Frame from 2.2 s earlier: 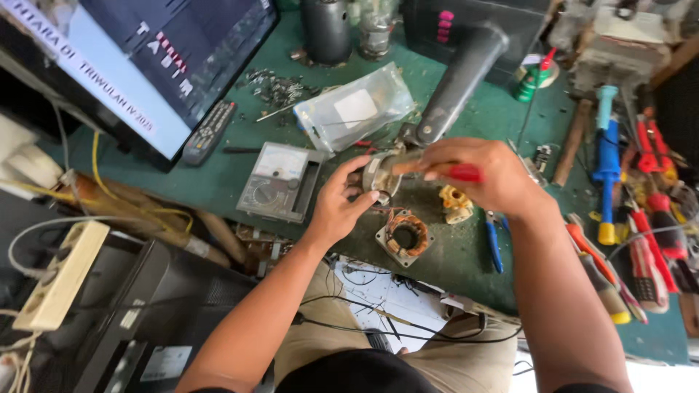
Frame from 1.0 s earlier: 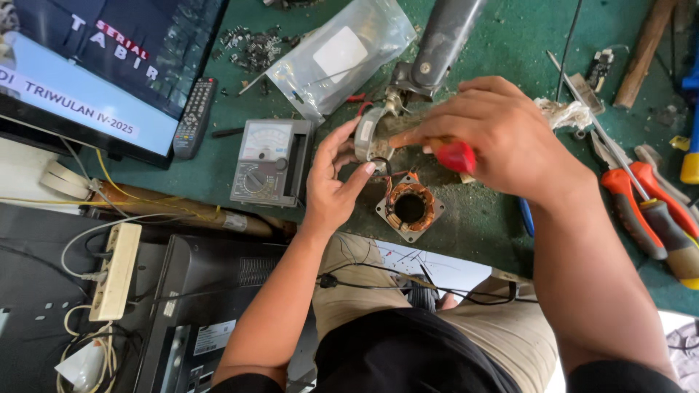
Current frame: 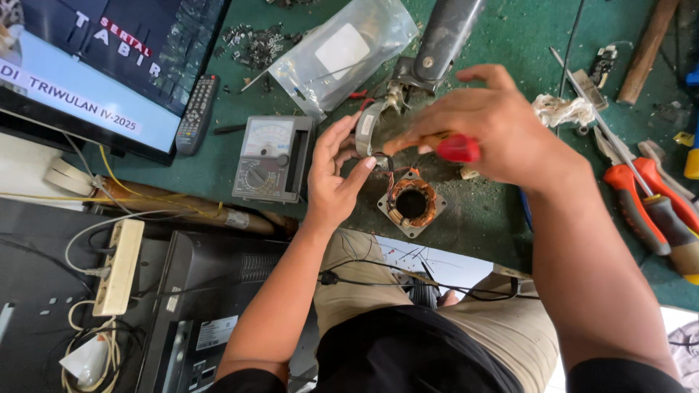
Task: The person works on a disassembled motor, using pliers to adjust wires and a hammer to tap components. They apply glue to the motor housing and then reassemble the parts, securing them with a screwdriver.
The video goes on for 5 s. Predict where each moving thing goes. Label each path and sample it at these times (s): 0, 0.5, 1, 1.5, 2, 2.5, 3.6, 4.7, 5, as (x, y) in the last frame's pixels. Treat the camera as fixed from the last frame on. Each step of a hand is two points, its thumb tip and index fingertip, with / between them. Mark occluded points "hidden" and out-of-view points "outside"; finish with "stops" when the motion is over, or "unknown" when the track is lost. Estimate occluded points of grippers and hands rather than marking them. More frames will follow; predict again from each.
paintbrush with red-tipped wooden handle: (417, 142) (418, 128) (417, 140) (410, 137) (414, 143) (529, 73) (586, 20) outside (445, 133)
silver metal motor housing: (375, 128) (378, 126) (374, 127) (374, 128) (374, 130) (375, 136) (365, 158) stops
left hand: (370, 161)/(348, 120) (370, 159)/(347, 118) (368, 160)/(346, 120) (367, 160)/(344, 120) (370, 161)/(348, 121) (376, 162)/(355, 121) (428, 10)/outside outside (348, 111)/(343, 87)
right hand: (422, 151)/(417, 136) (418, 134)/(421, 124) (413, 151)/(400, 143) (419, 153)/(420, 138) (413, 152)/(410, 139) (496, 82)/(505, 65) (567, 30)/(583, 12) (608, 3)/outside (435, 149)/(450, 134)

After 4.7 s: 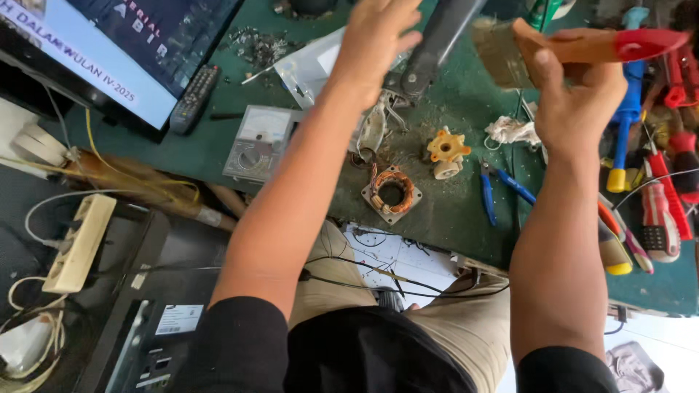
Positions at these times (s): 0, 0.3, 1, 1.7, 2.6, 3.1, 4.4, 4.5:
paintbrush with red-tipped wooden handle: (568, 48) (425, 130) (392, 127) (406, 141) (514, 74) (523, 64) (332, 77) (330, 107)
silver metal motor housing: (372, 129) (372, 129) (352, 133) (368, 122) (368, 116) (356, 125) (306, 134) (311, 135)
left hand: outside (344, 106)/(342, 87) (352, 123)/(362, 100) (354, 119)/(364, 96) (370, 136)/(362, 100) (382, 145)/(369, 110) (383, 155)/(311, 85) (384, 155)/(312, 86)
right hand: (547, 49)/(561, 39) (416, 142)/(428, 132) (395, 133)/(395, 124) (406, 153)/(406, 140) (502, 73)/(513, 61) (515, 59)/(523, 50) (334, 95)/(327, 98) (334, 119)/(327, 123)

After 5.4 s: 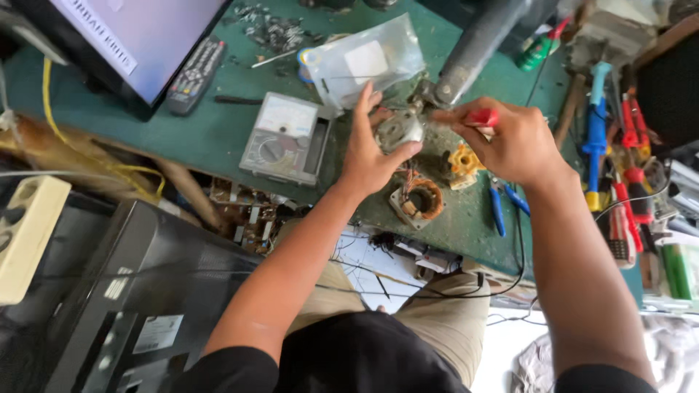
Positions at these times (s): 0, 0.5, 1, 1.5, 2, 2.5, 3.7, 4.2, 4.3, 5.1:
paintbrush with red-tipped wooden handle: (457, 117) (469, 78) (450, 114) (474, 107) (412, 42) (432, 59) (446, 139) (467, 130) (450, 137) (549, 181)
left hand: (419, 147)/(366, 85) (421, 146)/(374, 86) (420, 146)/(378, 87) (403, 132)/(375, 91) (404, 134)/(363, 89) (403, 133)/(370, 91) (396, 124)/(392, 89) (396, 123)/(393, 90) (393, 122)/(391, 90) (399, 132)/(388, 100)
right hand: (453, 128)/(458, 117) (461, 87)/(462, 81) (447, 126)/(459, 117) (458, 116)/(454, 118) (388, 60)/(413, 52) (407, 79)/(429, 87) (449, 148)/(448, 135) (461, 137)/(461, 122) (451, 144)/(450, 130) (553, 161)/(549, 151)

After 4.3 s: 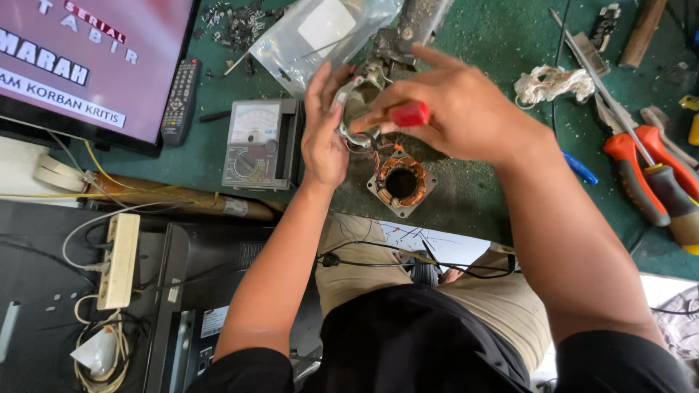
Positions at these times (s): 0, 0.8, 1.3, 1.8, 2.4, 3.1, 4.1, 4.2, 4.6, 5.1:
paintbrush with red-tipped wooden handle: (382, 118) (579, 122) (537, 122) stops
silver metal motor housing: (358, 109) (365, 112) (364, 124) (357, 124) (352, 109) (358, 110) stops
green squeeze bottle with red nozzle: outside outside outside outside outside (436, 84) (414, 112) stops
left hand: (336, 108)/(330, 67) (358, 111)/(337, 76) (347, 104)/(348, 101) (324, 113)/(338, 109) (313, 115)/(320, 102) (347, 120)/(337, 102) (349, 121)/(345, 105) stops
right hand: (384, 127)/(379, 109) (583, 88)/(586, 68) outside unknown

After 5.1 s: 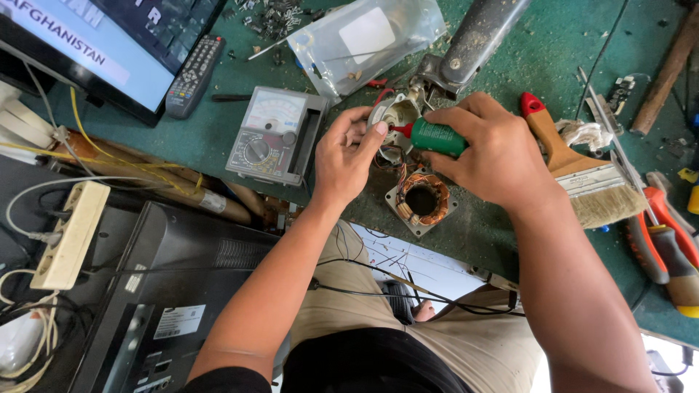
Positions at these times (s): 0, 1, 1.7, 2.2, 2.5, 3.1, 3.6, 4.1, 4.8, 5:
green squeeze bottle with red nozzle: (435, 136) (440, 134) (438, 136) (439, 135) (430, 138) (436, 138) (437, 136) (454, 125) (447, 133) (447, 135)
right hand: (431, 156)/(430, 116) (435, 151)/(435, 114) (428, 155)/(432, 115) (431, 154)/(434, 116) (425, 154)/(426, 117) (431, 154)/(430, 116) (432, 152)/(434, 114) (441, 143)/(451, 103) (434, 150)/(441, 112) (435, 152)/(441, 114)

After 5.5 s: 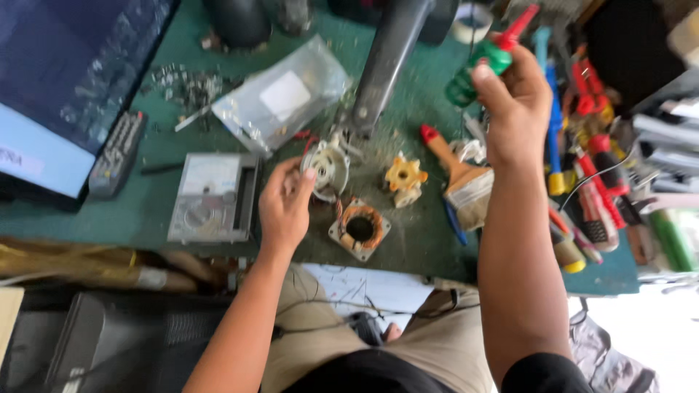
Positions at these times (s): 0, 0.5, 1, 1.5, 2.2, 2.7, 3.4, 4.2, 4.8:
silver metal motor housing: (325, 169) (324, 177) (324, 170) (326, 170) (325, 171) (323, 174) (319, 172) (323, 176) (343, 193)
green squeeze bottle with red nozzle: (485, 66) (489, 78) (476, 85) stops
copper-wound motor stator: (359, 228) (359, 228) (359, 228) (359, 228) (359, 228) (359, 228) (368, 220) (359, 168) (361, 173)
left hand: (311, 177)/(306, 163) (306, 183)/(304, 172) (314, 180)/(309, 164) (317, 183)/(309, 161) (316, 183)/(309, 163) (315, 184)/(309, 163) (307, 179)/(302, 162) (305, 179)/(304, 165) (321, 189)/(321, 180)
right hand: (473, 74)/(492, 42) (470, 87)/(496, 72) (456, 156)/(465, 142) (356, 192)/(325, 177) (363, 182)/(348, 175) (343, 283)/(389, 207) (360, 246)/(409, 188) (352, 152)/(370, 151) (354, 160)/(372, 154)

